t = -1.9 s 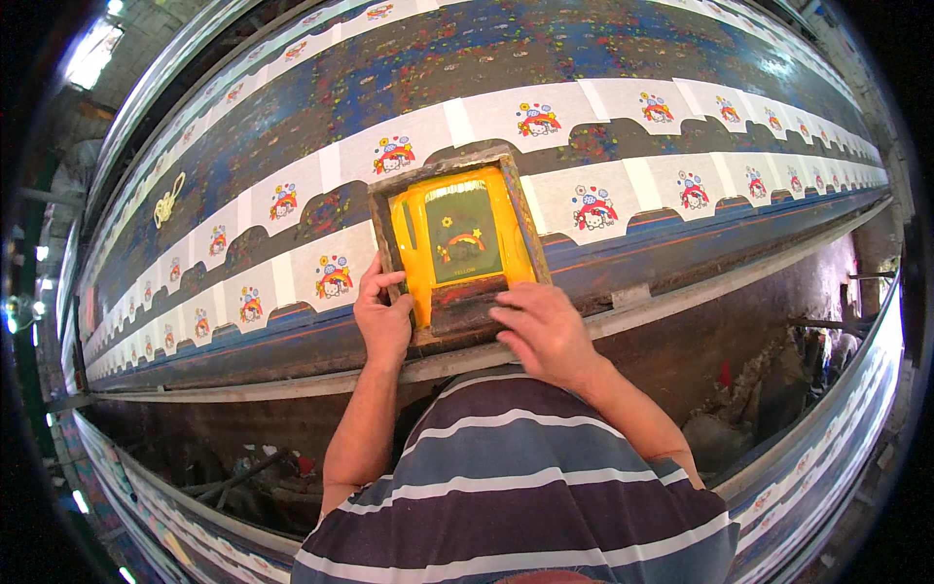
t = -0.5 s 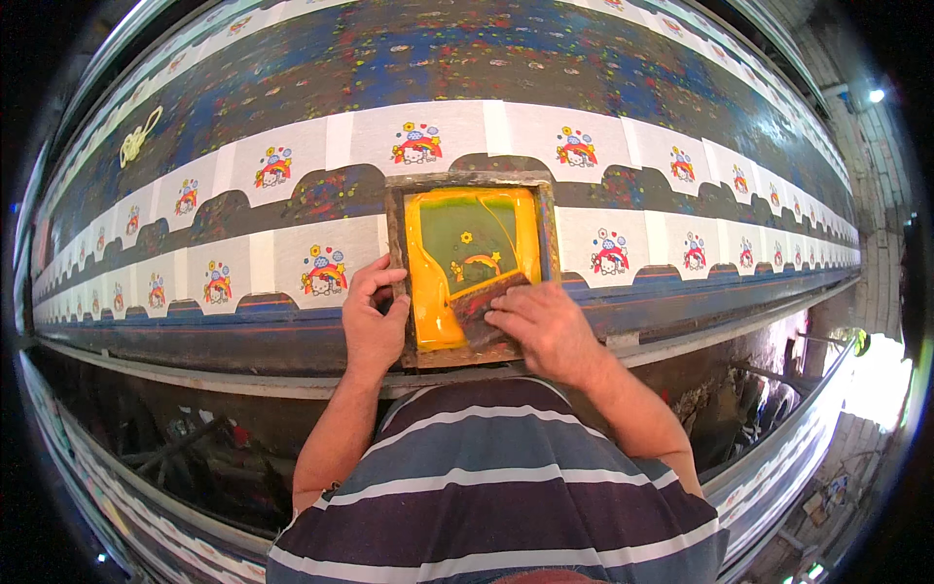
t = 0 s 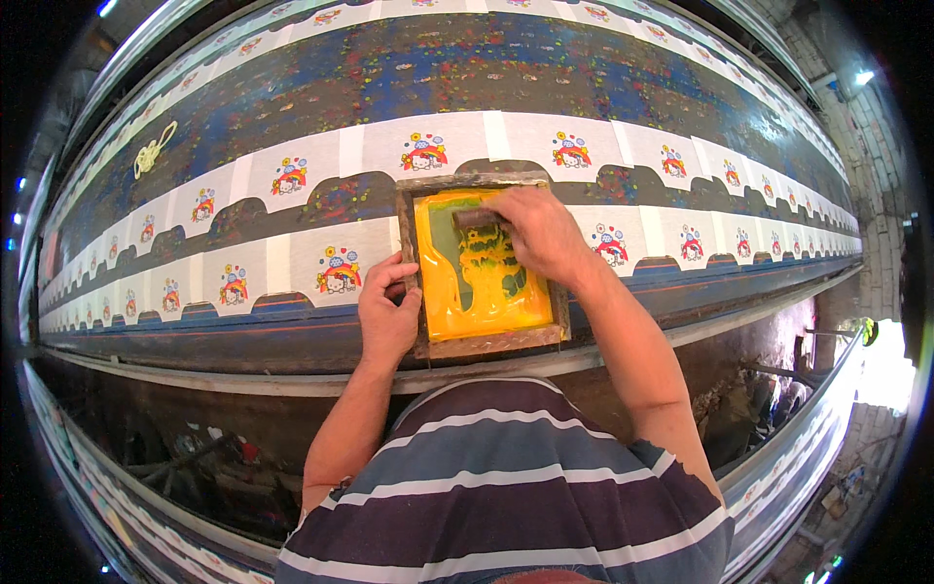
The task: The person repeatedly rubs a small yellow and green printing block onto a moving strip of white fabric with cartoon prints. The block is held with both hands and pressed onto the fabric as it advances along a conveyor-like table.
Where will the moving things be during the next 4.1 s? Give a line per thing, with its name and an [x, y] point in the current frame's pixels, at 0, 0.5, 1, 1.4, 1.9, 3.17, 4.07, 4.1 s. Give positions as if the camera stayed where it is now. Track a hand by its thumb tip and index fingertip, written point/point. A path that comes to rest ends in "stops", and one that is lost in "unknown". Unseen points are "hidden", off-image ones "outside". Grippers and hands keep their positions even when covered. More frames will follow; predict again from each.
wooden screen printing frame with yellow ink: [483, 264] [480, 263] [486, 259] [579, 250] [580, 250] [597, 255] [605, 254] [609, 249]
small brown squeegee: [486, 218] [487, 301] [501, 321] [598, 306] [619, 305] [608, 205] [612, 310] [616, 304]
left hand: [414, 291]/[411, 265] [418, 292]/[413, 264] [421, 298]/[422, 275] [515, 286]/[522, 268] [527, 288]/[531, 266] [539, 283]/[542, 259] [543, 292]/[553, 267] [545, 291]/[555, 266]
right hand: [513, 225]/[486, 204] [513, 323]/[487, 300] [553, 330]/[556, 304] [635, 321]/[643, 298] [637, 334]/[644, 312] [627, 219]/[610, 198] [658, 316]/[665, 294] [664, 312]/[672, 290]

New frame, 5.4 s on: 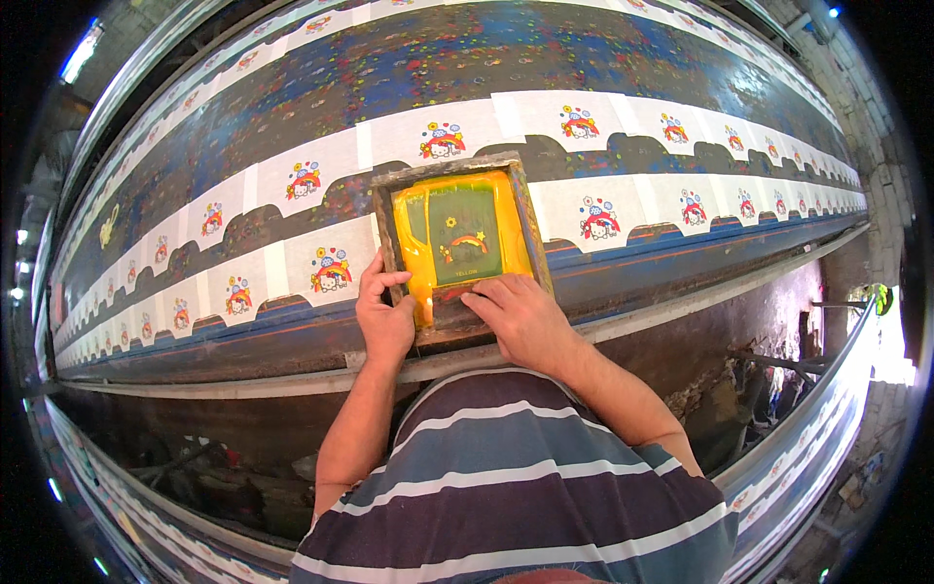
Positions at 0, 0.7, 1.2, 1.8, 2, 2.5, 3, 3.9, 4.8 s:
wooden screen printing frame with yellow ink: [461, 248] [464, 253] [468, 253] [467, 251] [460, 251] [556, 227] [589, 224] stops
small brown squeegee: [468, 302] [464, 246] [462, 217] [470, 308] [473, 307] [567, 283] [597, 279] [609, 250] [614, 266]
left hand: [407, 297]/[406, 278] [404, 290]/[404, 275] [410, 289]/[408, 272] [414, 291]/[410, 271] [410, 290]/[409, 269] [495, 267]/[498, 249] [521, 270]/[523, 247] [531, 255]/[534, 244] [543, 259]/[545, 247]
right hand: [493, 322]/[470, 299] [497, 267]/[469, 241] [495, 225]/[465, 207] [491, 339]/[477, 313] [525, 316]/[526, 289] [621, 294]/[628, 269] [652, 294]/[658, 271] [627, 266]/[611, 245] [637, 278]/[614, 262]

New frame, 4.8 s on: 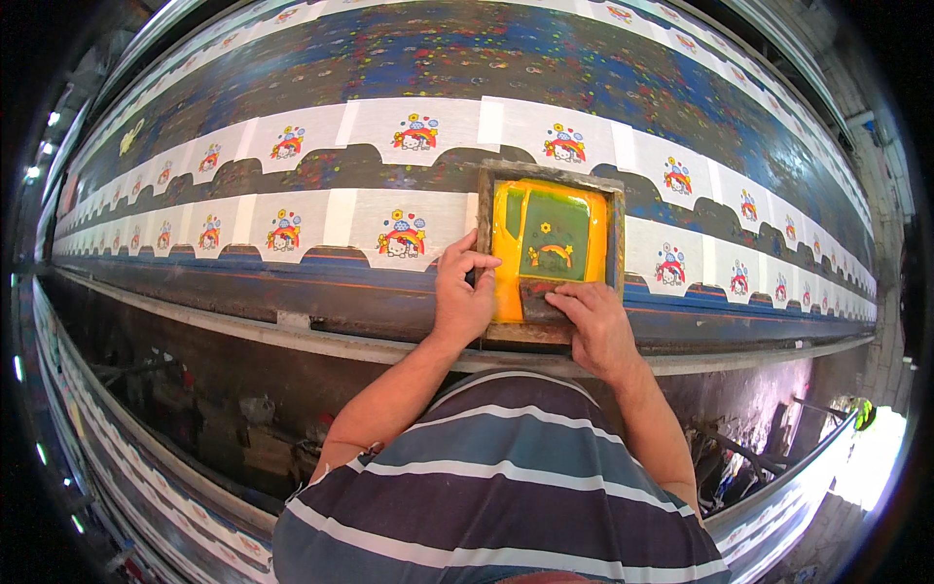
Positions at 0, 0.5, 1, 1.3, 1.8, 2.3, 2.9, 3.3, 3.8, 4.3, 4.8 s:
wooden screen printing frame with yellow ink: [549, 253] [545, 252] [644, 267] [658, 265] [639, 264] [649, 269] [652, 272] [651, 270] [660, 270] [720, 277] [729, 280]
small brown squeegee: [553, 302] [554, 314] [655, 321] [669, 321] [683, 324] [682, 312] [682, 240] [675, 308] [673, 321] [730, 323] [740, 324]
left hand: [489, 274]/[492, 263] [475, 278]/[482, 257] [580, 285]/[589, 267] [589, 289]/[598, 268] [588, 291]/[595, 274] [596, 281]/[602, 273] [602, 286]/[607, 277] [600, 286]/[607, 274] [597, 290]/[609, 271] [669, 293]/[680, 279] [675, 299]/[685, 283]
right hand: [579, 322]/[554, 298] [597, 334]/[609, 310] [680, 340]/[693, 320] [695, 343]/[707, 322] [665, 341]/[663, 318] [675, 332]/[671, 309] [682, 251]/[674, 232] [670, 327]/[666, 308] [688, 337]/[701, 315] [739, 339]/[751, 322] [745, 350]/[757, 335]

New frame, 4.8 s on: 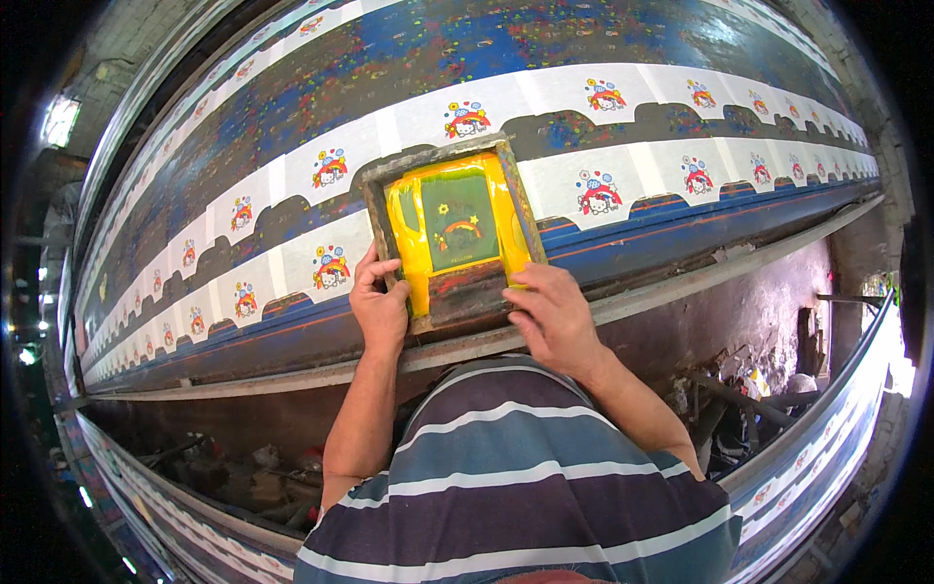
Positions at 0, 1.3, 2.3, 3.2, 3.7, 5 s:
wooden screen printing frame with yellow ink: [454, 234] [467, 230] [468, 231] [587, 201] [576, 201] [593, 206]
small brown squeegee: [467, 291] [451, 182] [469, 293] [601, 254] [618, 256] [589, 155]
left hand: [404, 283]/[398, 264] [418, 267]/[419, 258] [426, 274]/[419, 254] [525, 242]/[525, 219] [527, 244]/[526, 221] [537, 243]/[535, 217]
right hand: [517, 319]/[511, 295] [483, 187]/[451, 173] [500, 319]/[480, 294] [656, 267]/[662, 242] [632, 281]/[625, 258] [613, 164]/[592, 144]

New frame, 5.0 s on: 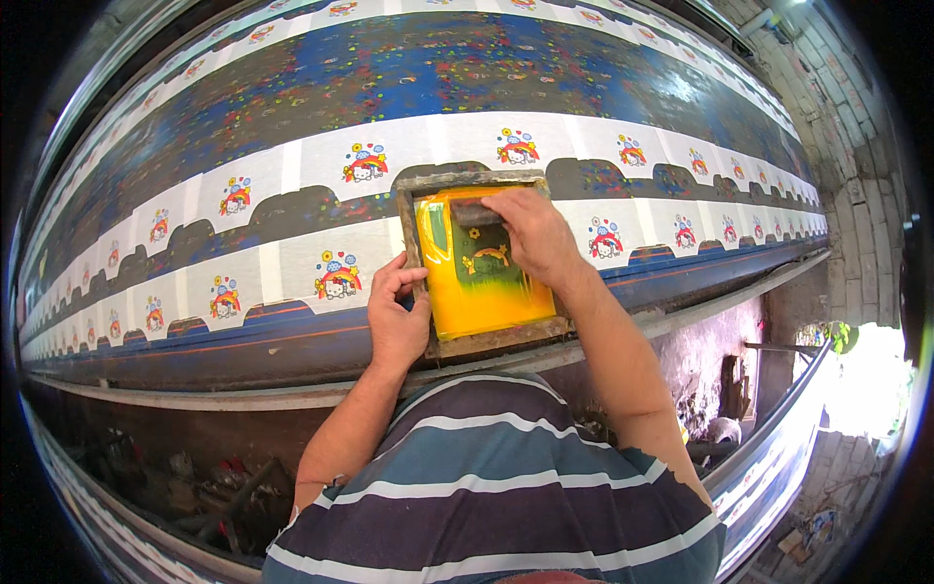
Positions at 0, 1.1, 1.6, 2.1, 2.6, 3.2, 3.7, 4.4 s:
wooden screen printing frame with yellow ink: [485, 263] [481, 257] [569, 244] [596, 243] [578, 244] [586, 242] [589, 243] [591, 248]
small brown squeegee: [485, 212] [490, 316] [580, 296] [605, 293] [616, 286] [613, 281] [602, 199] [616, 293]
left hand: [422, 296]/[422, 270] [421, 304]/[422, 276] [510, 282]/[516, 262] [530, 283]/[533, 260] [531, 286]/[536, 265] [538, 283]/[544, 270] [543, 283]/[549, 274] [546, 285]/[553, 271]
right hand: [512, 222]/[489, 201] [531, 330]/[536, 301] [620, 311]/[629, 288] [644, 320]/[651, 297] [620, 299]/[609, 279] [617, 305]/[609, 280] [611, 209]/[596, 190] [622, 321]/[619, 295]

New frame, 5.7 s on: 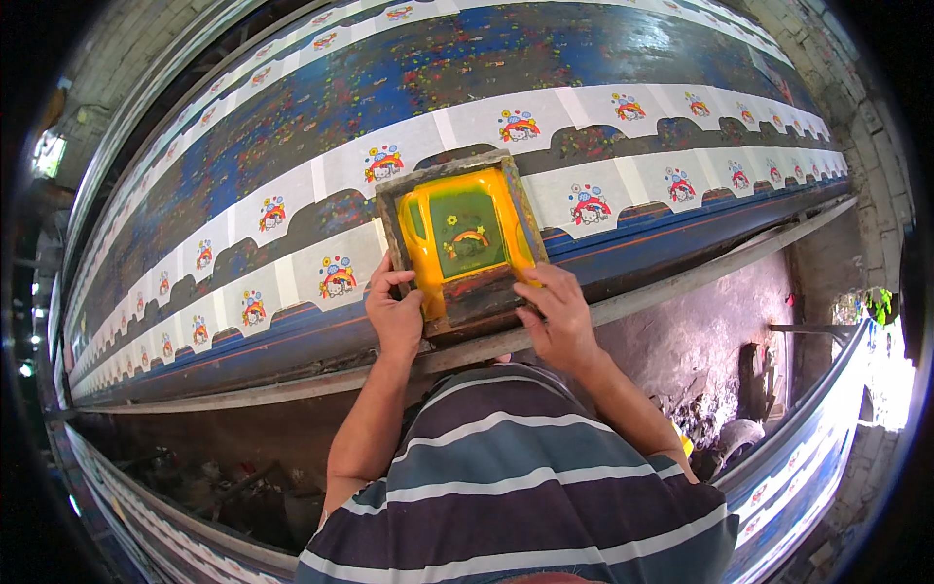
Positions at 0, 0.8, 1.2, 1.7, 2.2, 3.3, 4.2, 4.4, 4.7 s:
wooden screen printing frame with yellow ink: [461, 241] [470, 240] [467, 242] [468, 243] [469, 242] [578, 206] stops
small brown squeegee: [480, 295] [485, 292] [464, 224] [461, 214] [479, 291] [597, 256] [610, 246] [608, 249] [587, 200]
left hand: [417, 291]/[411, 276] [423, 278]/[421, 270] [416, 279]/[413, 269] [416, 281]/[412, 271] [424, 279]/[418, 264] [525, 254]/[524, 235] [528, 236]/[524, 217] [524, 237]/[521, 218] [517, 240]/[513, 221]
right hand: [522, 314]/[518, 289] [513, 306]/[484, 284] [490, 238]/[462, 218] [486, 227]/[457, 214] [503, 314]/[477, 291] [648, 262]/[650, 239] [635, 253]/[613, 235] [628, 259]/[607, 242] [602, 210]/[580, 192]

